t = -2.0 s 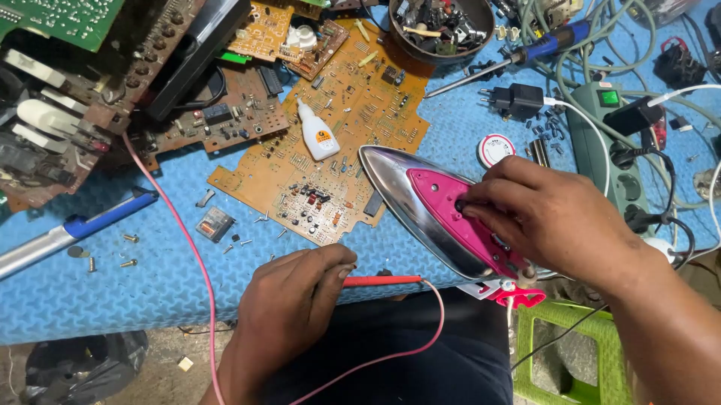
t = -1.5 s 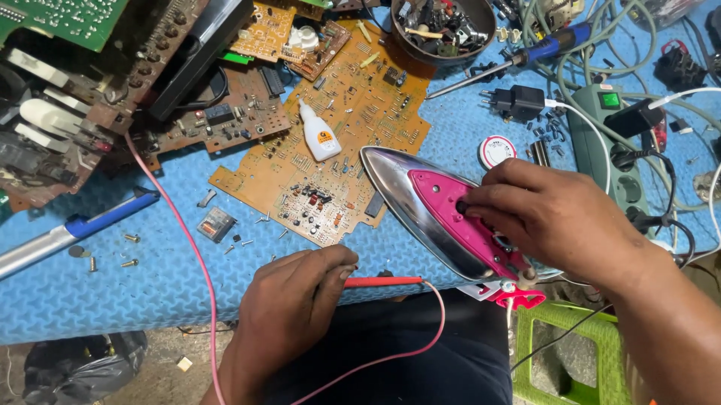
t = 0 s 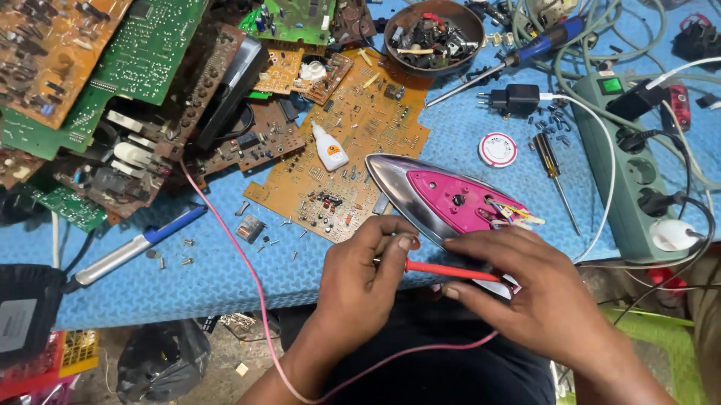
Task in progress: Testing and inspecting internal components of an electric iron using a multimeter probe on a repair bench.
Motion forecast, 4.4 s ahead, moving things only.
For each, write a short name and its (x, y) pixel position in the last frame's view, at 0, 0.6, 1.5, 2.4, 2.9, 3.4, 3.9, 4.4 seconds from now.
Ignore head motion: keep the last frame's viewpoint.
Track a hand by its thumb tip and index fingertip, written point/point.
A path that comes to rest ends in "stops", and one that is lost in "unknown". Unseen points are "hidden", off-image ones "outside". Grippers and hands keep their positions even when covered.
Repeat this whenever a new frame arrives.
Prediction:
red multimeter probe with lead: (448, 271) (436, 265) (426, 264) stops
round white temperature dial: (497, 150) (497, 150) (497, 150) (534, 150) (542, 178) (541, 179) (563, 179) (530, 186)
left hand: (404, 241)/(411, 238) (346, 230)/(350, 222) (413, 223)/(421, 216) (395, 209)/(415, 208) (402, 211)/(418, 201) stops
right hand: (448, 294)/(444, 247) (452, 284)/(446, 263) (458, 289)/(458, 266) (552, 174)/(539, 130) (575, 191)/(538, 154) (578, 184)/(543, 144) (606, 181)/(565, 142) (558, 195)/(524, 156)

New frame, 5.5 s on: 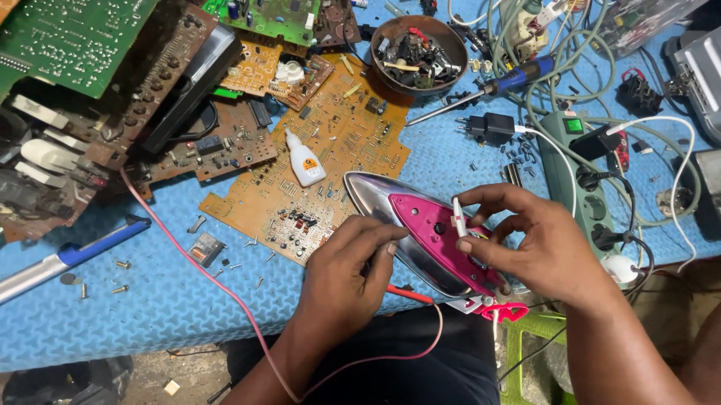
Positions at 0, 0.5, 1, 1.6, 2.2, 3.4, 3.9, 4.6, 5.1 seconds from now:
round white temperature dial: (460, 219) (452, 223) (446, 225) (445, 227) (446, 228) (452, 222) (468, 206) (505, 254) (470, 241)
left hand: (386, 247)/(406, 232) (387, 249)/(407, 234) (387, 250)/(406, 236) (388, 249)/(407, 235) (389, 249)/(406, 233) (394, 248)/(405, 234) (395, 253)/(400, 248) (416, 283)/(413, 274) (385, 250)/(413, 249)
right hand: (463, 245)/(460, 203) (457, 245)/(451, 207) (452, 249)/(444, 210) (445, 252)/(440, 215) (443, 257)/(443, 212) (453, 250)/(448, 213) (480, 216)/(488, 208) (522, 255)/(514, 244) (465, 262)/(481, 222)

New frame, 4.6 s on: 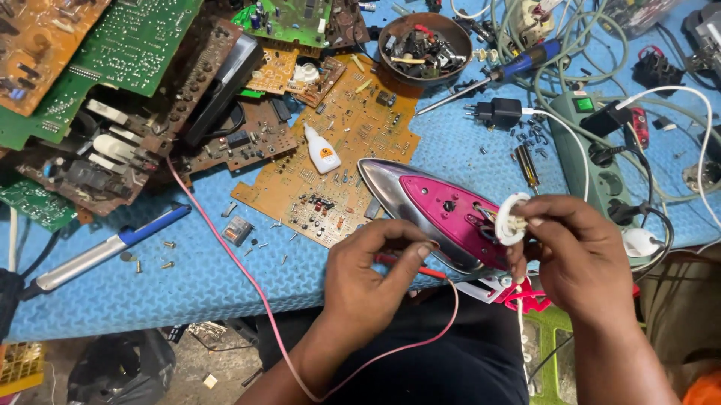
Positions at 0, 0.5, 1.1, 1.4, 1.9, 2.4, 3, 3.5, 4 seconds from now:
round white temperature dial: (511, 219) (476, 209) (438, 146) (455, 100) (447, 93) (451, 106) (464, 116) stops
small black thermostat shaft piece: (448, 207) (448, 207) (448, 207) (448, 207) (446, 202) (446, 203) (500, 154) (495, 156) (488, 150)
left hand: (426, 247)/(423, 239) (397, 218)/(422, 216) (427, 156)/(424, 141) (444, 105)/(446, 101) (440, 96)/(437, 97) (439, 107)/(438, 107) (454, 123)/(452, 118) (457, 127)/(454, 120) (455, 127)/(449, 115)
right hand: (530, 223)/(521, 213) (475, 232)/(489, 193) (482, 201)/(487, 169) (459, 208)/(453, 195) (451, 202)/(445, 196) (450, 205)/(444, 194) (511, 152)/(498, 135) (504, 162)/(503, 147) (492, 150)/(492, 134)

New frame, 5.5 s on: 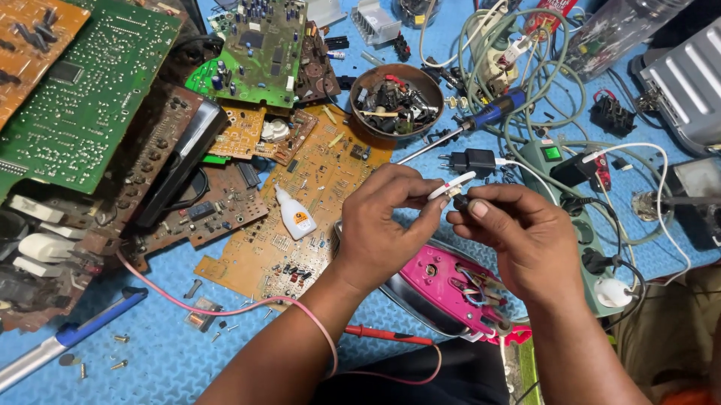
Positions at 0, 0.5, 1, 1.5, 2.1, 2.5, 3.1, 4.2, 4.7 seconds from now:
round white temperature dial: (452, 186) (450, 182) (451, 181) (450, 185) (455, 187) (455, 192) (451, 192) (467, 204) (467, 207)
small black thermostat shaft piece: (461, 201) (464, 198) (463, 196) (460, 199) (459, 201) (459, 204) (497, 207) (470, 215) (466, 216)
left hand: (442, 198)/(443, 184) (440, 195)/(440, 185) (440, 193)/(438, 183) (436, 196)/(448, 176) (433, 203)/(458, 174) (443, 206)/(460, 179) (450, 205)/(453, 195) (446, 204)/(466, 210) (446, 204)/(464, 212)
right hand: (477, 209)/(474, 192) (483, 201)/(472, 196) (479, 200)/(468, 197) (478, 203)/(463, 196) (478, 204)/(462, 198) (478, 206)/(468, 205) (504, 211)/(507, 194) (471, 224)/(479, 208) (469, 224)/(480, 208)

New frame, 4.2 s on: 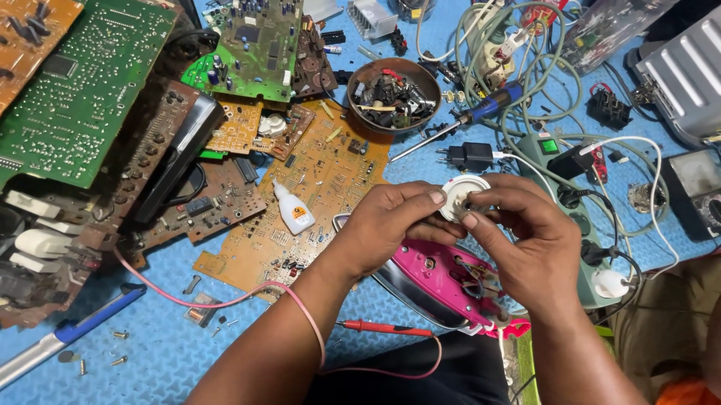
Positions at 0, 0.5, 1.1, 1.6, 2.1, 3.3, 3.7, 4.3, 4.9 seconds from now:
round white temperature dial: (464, 197) (463, 199) (464, 200) (448, 175) (415, 146) stops
small black thermostat shaft piece: (466, 207) (463, 209) (463, 208) (478, 206) (455, 246) (425, 260) stops
left hand: (443, 196)/(463, 202) (443, 196)/(461, 205) (445, 197)/(462, 205) (428, 174)/(442, 184) (395, 151)/(411, 151) (396, 150)/(414, 147) (395, 151)/(414, 147) (396, 152)/(417, 150) (398, 153)/(418, 153)
right hand: (468, 216)/(476, 200) (466, 216)/(476, 201) (467, 218)/(476, 201) (477, 220)/(488, 204) (453, 256)/(453, 237) (431, 269)/(426, 257) (436, 270)/(426, 257) stops

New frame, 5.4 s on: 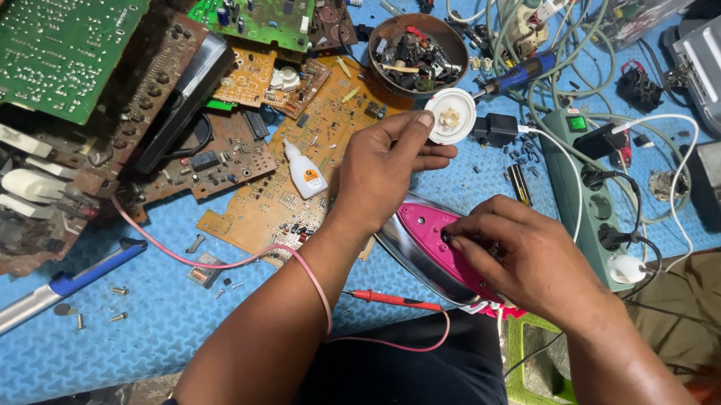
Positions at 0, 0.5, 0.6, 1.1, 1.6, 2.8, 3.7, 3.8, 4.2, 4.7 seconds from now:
round white temperature dial: (449, 116) (451, 117) (450, 117) (451, 117) (451, 119) (452, 119) (452, 120) (453, 120) (456, 123) (495, 186)
left hand: (429, 117)/(447, 119) (429, 118)/(450, 122) (429, 118)/(446, 120) (430, 118)/(448, 121) (431, 120)/(447, 122) (430, 120)/(448, 124) (431, 122)/(447, 126) (433, 121)/(448, 126) (436, 124)/(449, 126) (481, 174)/(483, 178)
right hand: (457, 244)/(448, 231) (455, 244)/(449, 232) (454, 244)/(451, 233) (454, 243)/(451, 234) (456, 244)/(450, 234) (455, 245)/(448, 232) (453, 246)/(447, 232) (453, 246)/(447, 232) (460, 244)/(447, 228) (500, 210)/(507, 159)

